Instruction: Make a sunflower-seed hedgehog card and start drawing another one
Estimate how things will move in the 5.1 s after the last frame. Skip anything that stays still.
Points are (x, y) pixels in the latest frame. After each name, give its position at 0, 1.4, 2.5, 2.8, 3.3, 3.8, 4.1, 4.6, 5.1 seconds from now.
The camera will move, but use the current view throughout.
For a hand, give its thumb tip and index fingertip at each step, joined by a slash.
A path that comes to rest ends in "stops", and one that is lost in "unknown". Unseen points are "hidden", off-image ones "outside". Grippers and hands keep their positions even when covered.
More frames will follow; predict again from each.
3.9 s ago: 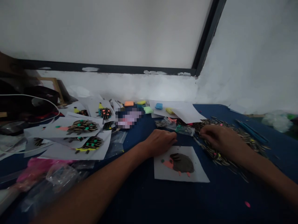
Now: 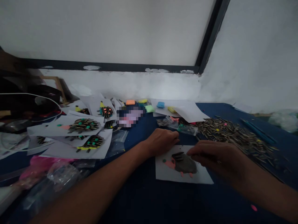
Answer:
striped sunflower seed: (187, 154) (180, 160) stops
striped sunflower seed: hidden hidden hidden (205, 142) (202, 138) (198, 146) (197, 138) (184, 162) (180, 163)
right hand: (192, 156)/(189, 159) (184, 164)/(179, 166) unknown

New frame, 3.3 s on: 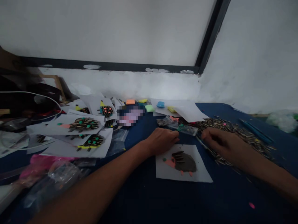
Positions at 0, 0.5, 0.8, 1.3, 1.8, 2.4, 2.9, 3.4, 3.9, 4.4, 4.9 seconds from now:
striped sunflower seed: (202, 138) (197, 146) (197, 137) (184, 161) (180, 162) stops
right hand: (205, 138)/(203, 142) (202, 146)/(197, 149) (201, 139)/(196, 139) (187, 163)/(185, 166) (184, 161)/(178, 164) (184, 162)/(179, 167) (185, 161)/(183, 165) (212, 135)/(214, 144) (211, 134)/(208, 136) (205, 136)/(202, 135) (203, 135)/(200, 138)

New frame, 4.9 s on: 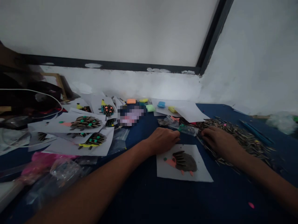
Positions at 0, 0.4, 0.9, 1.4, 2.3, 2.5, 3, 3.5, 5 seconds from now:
striped sunflower seed: (202, 134) (204, 134) (184, 166) (181, 166) stops
right hand: (203, 135)/(201, 138) (206, 134)/(206, 137) (188, 166)/(182, 171) (186, 163)/(181, 168) (186, 165)/(182, 171) (185, 164)/(182, 171) (207, 141)/(202, 143) (214, 134)/(214, 138) (214, 138)/(208, 136)

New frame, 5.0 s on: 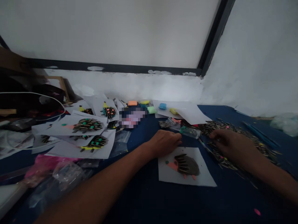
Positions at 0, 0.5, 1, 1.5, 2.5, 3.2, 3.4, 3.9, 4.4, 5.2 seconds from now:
right hand: (216, 141)/(210, 139) (219, 137)/(212, 137) (220, 138)/(209, 136) (218, 138)/(214, 141) (212, 140)/(212, 144) (213, 138)/(213, 142) (214, 139)/(216, 143) (212, 135)/(217, 141) (208, 139)/(213, 144) (206, 137)/(209, 139)

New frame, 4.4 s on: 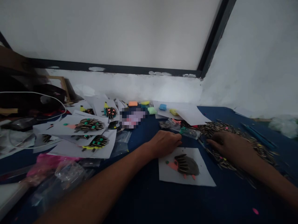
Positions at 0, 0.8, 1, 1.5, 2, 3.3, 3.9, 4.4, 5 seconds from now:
striped sunflower seed: hidden (205, 137) (203, 135) (190, 155) (186, 157) stops
striped sunflower seed: hidden hidden hidden hidden hidden hidden hidden (209, 137) (191, 159)
right hand: (208, 140)/(213, 145) (205, 138)/(208, 140) (206, 135)/(204, 137) (195, 152)/(193, 156) (193, 155)/(187, 159) (203, 142)/(198, 144) (213, 144)/(211, 147) (211, 139)/(211, 144) (196, 159)/(192, 162)

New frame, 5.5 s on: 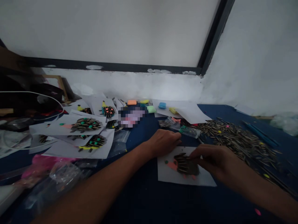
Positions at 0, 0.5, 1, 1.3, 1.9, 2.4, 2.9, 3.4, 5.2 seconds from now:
right hand: (196, 158)/(189, 162) (193, 158)/(188, 164) (192, 157)/(188, 164) (192, 159)/(190, 168) (205, 143)/(199, 145) (210, 139)/(203, 136) (221, 140)/(209, 132) (215, 142)/(211, 146) unknown

